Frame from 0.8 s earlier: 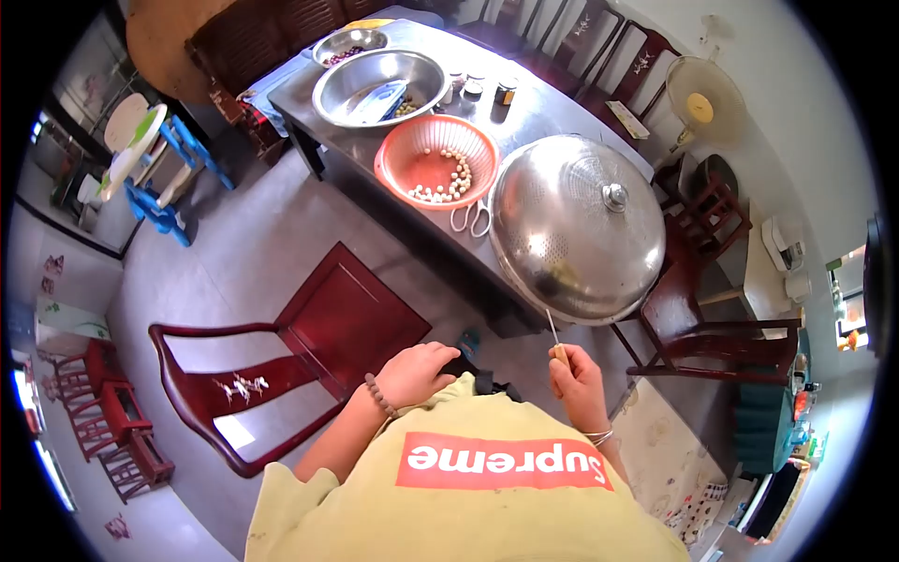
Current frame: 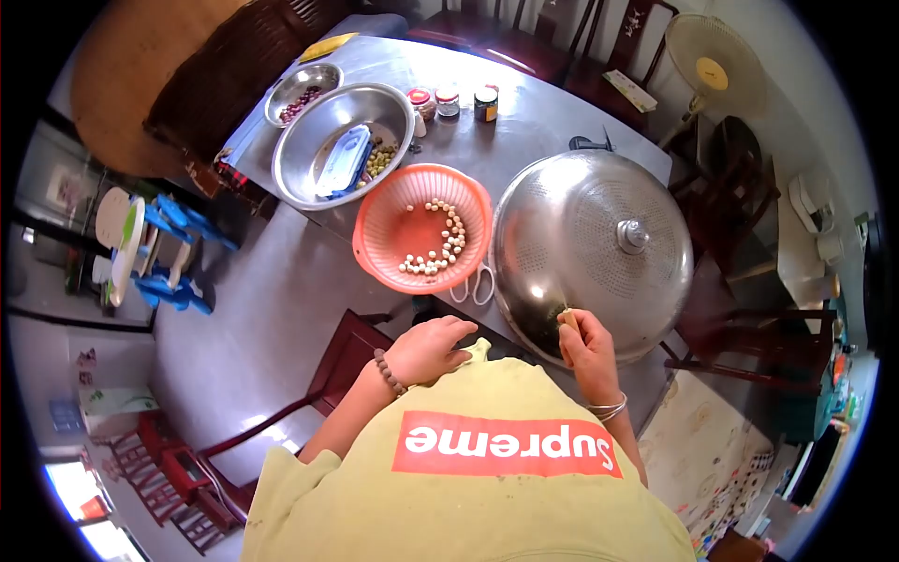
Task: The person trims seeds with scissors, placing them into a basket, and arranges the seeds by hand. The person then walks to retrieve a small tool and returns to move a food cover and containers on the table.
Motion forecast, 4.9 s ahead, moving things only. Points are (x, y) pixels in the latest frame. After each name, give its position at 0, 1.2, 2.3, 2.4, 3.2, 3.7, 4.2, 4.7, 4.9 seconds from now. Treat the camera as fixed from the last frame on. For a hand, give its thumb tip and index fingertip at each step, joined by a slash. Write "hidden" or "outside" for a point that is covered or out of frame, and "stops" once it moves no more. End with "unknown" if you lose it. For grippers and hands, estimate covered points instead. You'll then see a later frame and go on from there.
small thin metal pick with wooden handle: (569, 315) (457, 223) (476, 271) (464, 279) (450, 287) (441, 293) (459, 309) (560, 319) (639, 259)
clear plastic box with blue clip lid: (344, 162) (344, 162) (344, 162) (344, 162) (337, 150) (332, 150) (426, 139) (462, 146) (460, 144)
left hand: (465, 358)/(473, 329) (389, 222)/(401, 212) (356, 164)/(352, 153) (349, 171)/(339, 161) (301, 157)/(309, 153) (294, 158)/(299, 160) (378, 129)/(384, 130) (424, 135)/(439, 135) (419, 141)/(429, 149)
right hand: (561, 328)/(559, 321) (454, 225)/(455, 229) (465, 277)/(473, 274) (457, 283)/(461, 279) unknown

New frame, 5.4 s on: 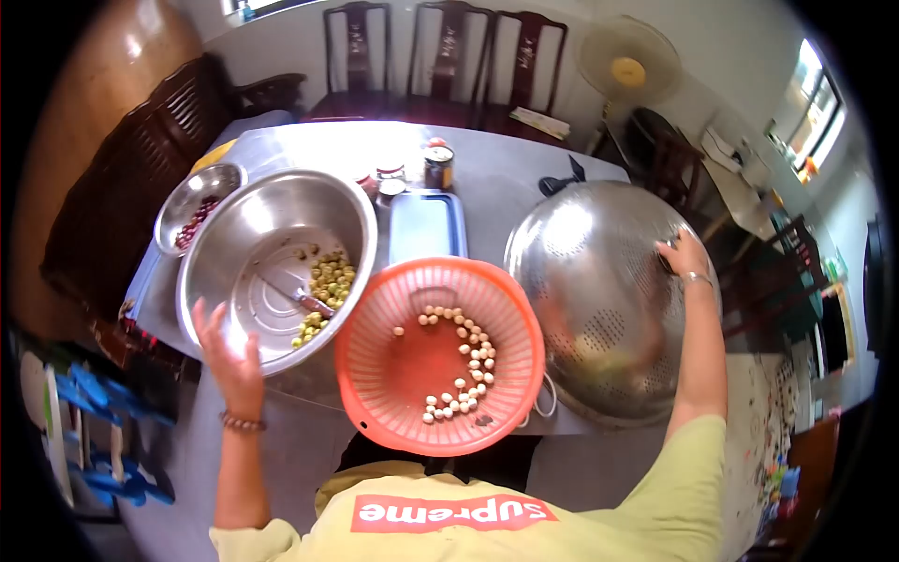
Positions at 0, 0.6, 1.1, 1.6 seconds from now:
domed perforated steel food cover: (611, 299) (666, 282) (790, 227) (583, 133)
left hand: (247, 337)/(223, 307) (214, 339)/(187, 326) (210, 335)/(203, 330) (243, 350)/(220, 340)
right hand: (657, 248)/(677, 233) (746, 221)/(752, 220) (839, 264)/(834, 258) (738, 37)/(740, 19)

